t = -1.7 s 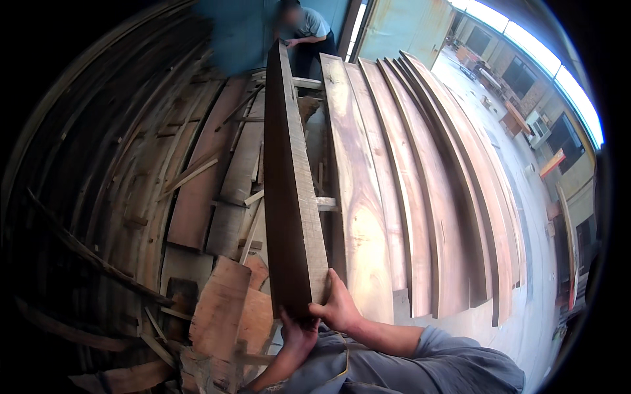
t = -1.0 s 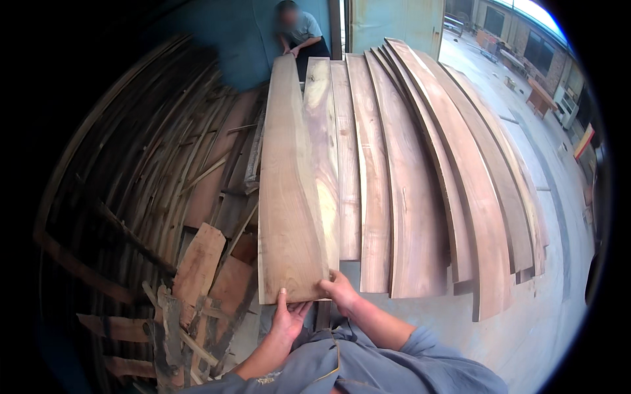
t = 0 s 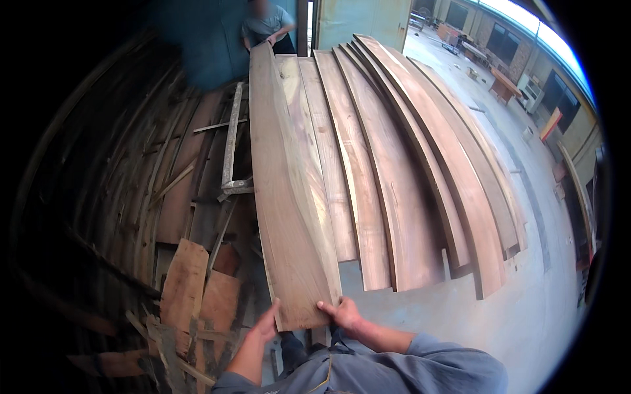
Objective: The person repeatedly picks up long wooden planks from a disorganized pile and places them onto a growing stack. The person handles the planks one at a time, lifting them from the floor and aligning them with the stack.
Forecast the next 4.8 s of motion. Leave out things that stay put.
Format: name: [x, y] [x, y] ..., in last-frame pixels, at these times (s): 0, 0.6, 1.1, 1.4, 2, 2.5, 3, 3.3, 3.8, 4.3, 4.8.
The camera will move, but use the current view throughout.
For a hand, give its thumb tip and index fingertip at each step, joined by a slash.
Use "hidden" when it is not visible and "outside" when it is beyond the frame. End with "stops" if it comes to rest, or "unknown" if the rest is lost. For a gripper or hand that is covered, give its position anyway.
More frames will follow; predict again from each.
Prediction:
long pinkish plank with pale edge: [286, 182] [343, 187] [413, 189] [410, 185] [412, 185] [461, 190] [479, 164] [470, 158] [466, 145] [477, 175] [485, 194]
left hand: [279, 300]/[289, 303] [353, 313]/[348, 313] [430, 304]/[417, 305] [420, 305]/[407, 304] [420, 309]/[409, 308] [488, 297]/[477, 308] [470, 290]/[461, 287] [431, 276]/[425, 268] [276, 300]/[260, 299] [277, 285]/[284, 287] [285, 290]/[289, 295]
right hand: [320, 304]/[334, 304] [409, 303]/[394, 305] [468, 299]/[456, 295] [454, 300]/[443, 300] [453, 306]/[445, 305] [516, 291]/[505, 289] [516, 315]/[520, 320] [507, 307]/[496, 304] [500, 310]/[513, 295] [507, 313]/[500, 303] [501, 318]/[489, 311]

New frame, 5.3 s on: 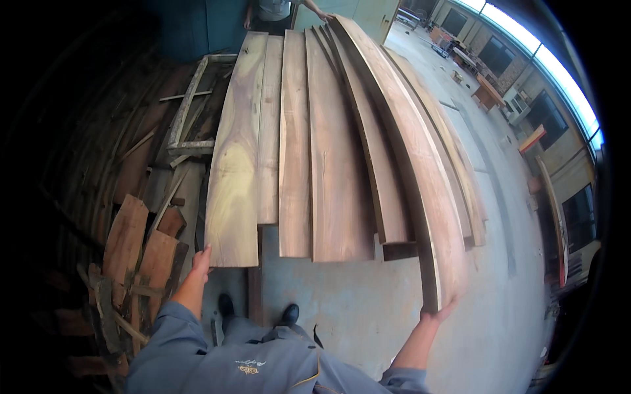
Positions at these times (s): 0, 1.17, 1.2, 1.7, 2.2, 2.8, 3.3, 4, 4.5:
long pinkish plank with pale edge: [419, 148] [407, 116] [416, 117] [399, 96] stops
left hand: [210, 245]/[210, 251] [225, 249]/[221, 252] [228, 248]/[223, 251] [150, 222]/[146, 218] [132, 242]/[122, 234] [139, 249]/[129, 239] [140, 244]/[133, 234] [146, 247]/[143, 243] [151, 246]/[141, 238]
right hand: [458, 296]/[449, 284] [459, 268]/[453, 270] [460, 271]/[456, 274] [269, 208]/[283, 197] [212, 221]/[231, 196] [208, 221]/[227, 197] [232, 244]/[252, 233] [271, 300]/[286, 301] [229, 173]/[251, 151]

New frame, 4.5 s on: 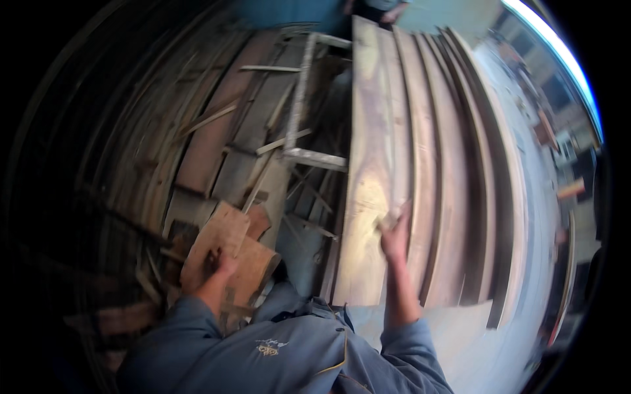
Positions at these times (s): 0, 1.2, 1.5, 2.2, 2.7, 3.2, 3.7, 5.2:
long reddish-brown plank: [222, 113] [222, 113] [222, 113] [222, 113] [222, 113] [222, 113] [222, 113] [208, 136]
narrow bark-edged wood slab: [123, 225] [123, 225] [123, 225] [123, 225] [123, 225] [81, 184] [84, 205] hidden
left hand: [240, 259]/[224, 246] [196, 249]/[195, 253] [189, 252]/[190, 258] [196, 251]/[198, 256] [110, 211]/[91, 208] [70, 160]/[58, 170] [64, 197]/[55, 203] unknown
right hand: [382, 221]/[408, 204] [338, 218]/[351, 192] [320, 201]/[321, 182] [298, 231]/[303, 223] [285, 213]/[286, 207] [265, 185]/[265, 182] [222, 180]/[223, 184] [202, 184]/[211, 190]

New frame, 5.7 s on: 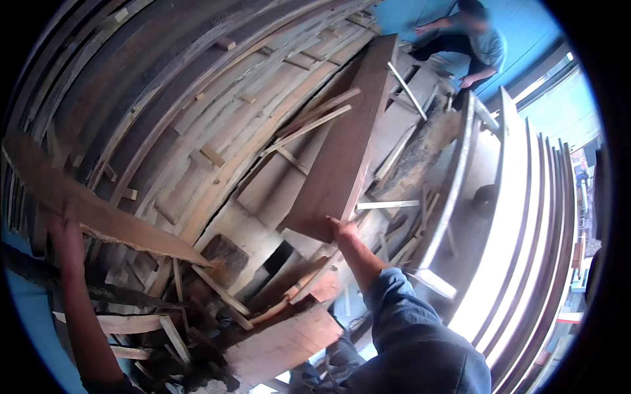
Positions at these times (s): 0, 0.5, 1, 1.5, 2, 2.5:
long reddish-brown plank: [350, 143] [367, 133] [365, 135] [365, 136] [363, 136] [368, 159]
left hand: [68, 203]/[59, 196] [69, 199]/[50, 190] [68, 200]/[48, 192] [69, 200]/[51, 191] [70, 200]/[53, 192] [79, 193]/[62, 190]
right hand: [326, 219]/[335, 226] [342, 222]/[351, 232] [343, 223]/[352, 232] [345, 223]/[355, 232] [344, 222]/[352, 230] [329, 257]/[337, 264]

